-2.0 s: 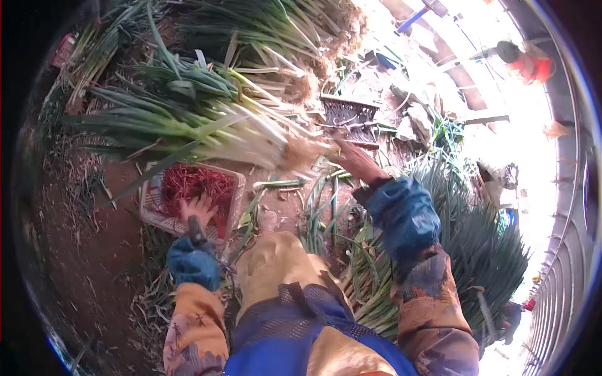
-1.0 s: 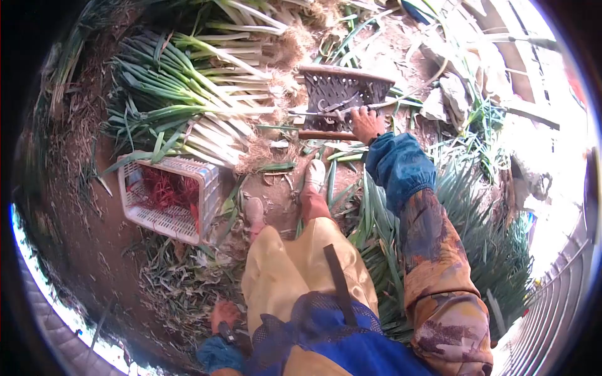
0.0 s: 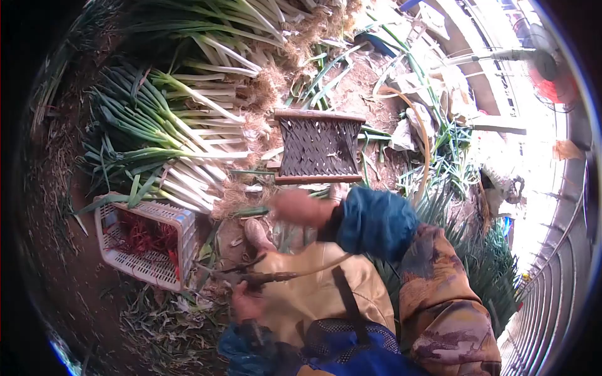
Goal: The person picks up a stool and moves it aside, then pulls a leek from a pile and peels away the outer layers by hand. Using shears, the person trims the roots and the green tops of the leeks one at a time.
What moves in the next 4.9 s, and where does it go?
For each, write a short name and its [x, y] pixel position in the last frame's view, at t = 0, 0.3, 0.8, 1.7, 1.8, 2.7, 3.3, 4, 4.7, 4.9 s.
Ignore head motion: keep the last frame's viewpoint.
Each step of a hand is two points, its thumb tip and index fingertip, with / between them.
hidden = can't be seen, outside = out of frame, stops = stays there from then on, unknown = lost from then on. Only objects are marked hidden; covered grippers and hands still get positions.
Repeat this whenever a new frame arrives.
folding stool with woven seat: [318, 146] [317, 146] [335, 177] [371, 63] [376, 77] [331, 205] [291, 204] [262, 220] stops
metal air gun tool with hose: [246, 278] [271, 266] [325, 302] [403, 302] [396, 338] outside [266, 316] [282, 301] stops
left hand: [241, 283]/[249, 274] [256, 275]/[261, 264] [297, 311]/[301, 294] [394, 283]/[389, 265] [391, 302]/[385, 285] [342, 366]/[336, 356] [307, 306]/[309, 295] [316, 296]/[314, 284] [311, 292]/[314, 284] [310, 292]/[312, 283]
right hand: [273, 221]/[271, 208] [331, 126]/[327, 112] [351, 168]/[346, 158] [382, 30]/[377, 17] [384, 39]/[379, 25] [365, 159]/[355, 149] [307, 173]/[293, 170] [268, 210]/[262, 208] [265, 234]/[248, 230] [254, 251]/[248, 248]

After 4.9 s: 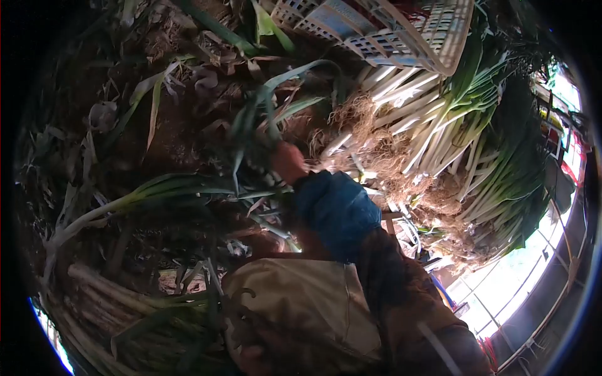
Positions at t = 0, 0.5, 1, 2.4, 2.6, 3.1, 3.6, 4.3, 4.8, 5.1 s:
metal air gun tool with hose: [240, 320] [242, 313] hidden [247, 317] [248, 321] [207, 352] [201, 375] hidden hidden hidden
long leek with loose white skin: [122, 202] [122, 202] [122, 202] [122, 202] [122, 202] [122, 202] [90, 199] hidden hidden hidden
handful of loose green leaves: [259, 120] [250, 129] [250, 129] [217, 121] [170, 72] [78, 87] hidden hidden hidden hidden
left hand: [258, 331]/[271, 324] [268, 327]/[281, 319] [268, 313]/[280, 305] [261, 353]/[272, 339] [266, 350]/[277, 344] outside/[233, 367] outside unknown
right hand: [261, 154]/[267, 140] [311, 147]/[326, 142] [328, 152]/[336, 154] [243, 158]/[241, 141] [147, 89]/[157, 71] [90, 199]/[80, 182] [82, 235]/[76, 213] unknown

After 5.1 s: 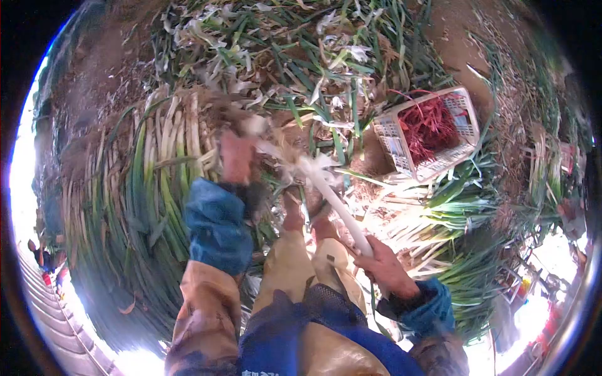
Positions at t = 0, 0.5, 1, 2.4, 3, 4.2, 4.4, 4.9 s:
metal air gun tool with hose: [230, 120] [358, 129] [378, 142] [321, 207] [298, 206] [256, 91] [237, 109] [223, 93]
long leek with loose white skin: [362, 244] [405, 241] [416, 243] [437, 231] hidden hidden hidden hidden
left hand: [252, 140]/[245, 134] [367, 178]/[364, 155] [385, 186]/[385, 174] [323, 210]/[325, 199] [308, 216]/[310, 213] [246, 197]/[234, 177] [233, 185]/[221, 167] [208, 170]/[201, 152]
right hand: [354, 260]/[356, 247] [401, 255]/[404, 241] [418, 261]/[424, 241] [406, 236]/[409, 223] [344, 170]/[351, 156] [288, 165]/[291, 169] [285, 182]/[292, 184] [283, 184]/[289, 179]

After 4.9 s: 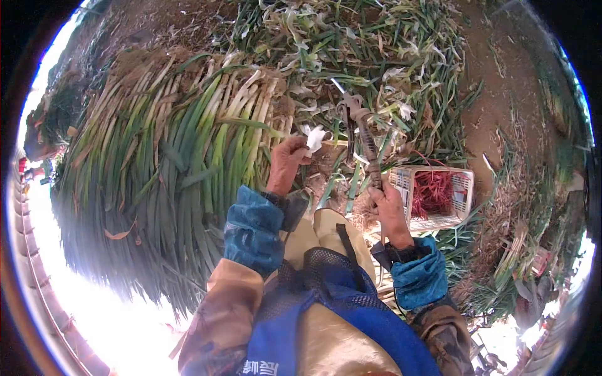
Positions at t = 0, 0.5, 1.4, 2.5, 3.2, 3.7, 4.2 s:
metal air gun tool with hose: [357, 115] [262, 170] [257, 154] [279, 173] [257, 173] [263, 163] [289, 135]
leek with slender white stalk: hidden hidden [252, 113] [262, 128] [252, 133] [279, 129] [279, 129]
stripped leek leaf with pale sheath: hidden hidden hidden hidden [242, 100] [233, 85] [259, 69]
left hand: [307, 153]/[304, 136] [267, 160]/[267, 171] [253, 150]/[261, 154] [255, 162]/[251, 159] [243, 154]/[246, 156] [217, 83]/[217, 81] [280, 156]/[273, 152]
right hand: [370, 188]/[369, 187] [296, 236]/[303, 230] [257, 181]/[265, 162] [281, 199]/[291, 178] [263, 200]/[273, 182] [268, 183]/[275, 161] [292, 154]/[298, 138]

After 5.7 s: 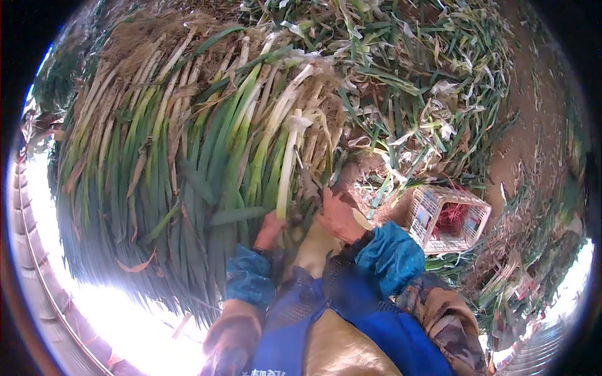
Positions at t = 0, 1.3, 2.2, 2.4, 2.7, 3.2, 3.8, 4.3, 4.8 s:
metal air gun tool with hose: [312, 186] [318, 187] [326, 201] [317, 192] [320, 194] [325, 159] [340, 122] [291, 183] [291, 182]
leek with long pale stalk: [286, 179] [307, 147] [332, 141] stops
leek with thick cream stalk: [298, 128] [298, 128] [298, 128] [306, 127] [307, 128] [303, 131] [310, 137] [315, 135] [315, 135]
left hand: [285, 224]/[286, 214] [304, 209]/[295, 200] [294, 170]/[296, 163] [294, 172]/[296, 163] [293, 173]/[294, 161] [297, 177]/[290, 157] [298, 178]/[293, 159] [259, 161]/[257, 156] [267, 171]/[258, 163]
right hand: [320, 214]/[329, 194] [327, 208]/[333, 192] [331, 227]/[339, 212] [326, 219]/[333, 203] [326, 221]/[334, 193] [329, 190]/[340, 172] [334, 146]/[346, 135] [302, 216]/[309, 190] [302, 216]/[310, 191]

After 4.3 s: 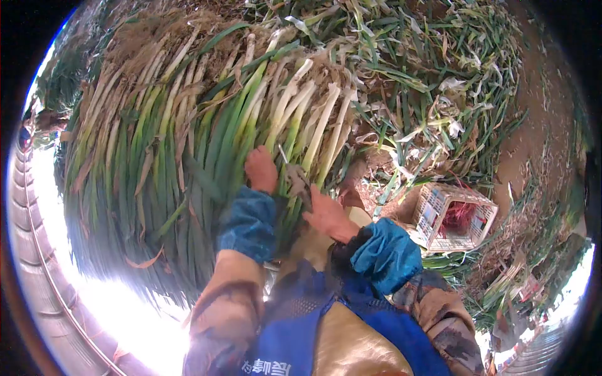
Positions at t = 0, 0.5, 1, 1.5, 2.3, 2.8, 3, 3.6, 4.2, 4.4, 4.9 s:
metal air gun tool with hose: [297, 181] [297, 181] [294, 157] [292, 135] [313, 174] [323, 174] [321, 188] [311, 196] [314, 179] [314, 185] [323, 185]
leek with bright white stalk: [280, 108] [275, 121] [270, 144] [271, 148] [307, 129] [310, 128] [311, 127] [311, 127] [311, 127] [311, 127] [304, 125]
long green leek leaf: hidden hidden hidden hidden hidden hidden hidden [286, 130] [284, 128] [289, 69] [298, 94]
left hand: [266, 159]/[263, 154] [274, 169]/[264, 161] [271, 194]/[265, 185] [272, 202]/[262, 187] [307, 191]/[300, 184] [307, 148]/[296, 140] [299, 156]/[289, 151] [289, 177]/[288, 174] [282, 150]/[281, 156] [277, 41]/[276, 29] [299, 167]/[289, 154]
right hand: [307, 215]/[314, 189] [308, 215]/[315, 190] [301, 187]/[310, 171] [300, 162]/[308, 150] [325, 210]/[329, 189] [332, 196]/[337, 187] [326, 218]/[334, 201] [321, 229]/[329, 204] [321, 206]/[329, 188] [321, 214]/[330, 192] [329, 215]/[339, 194]

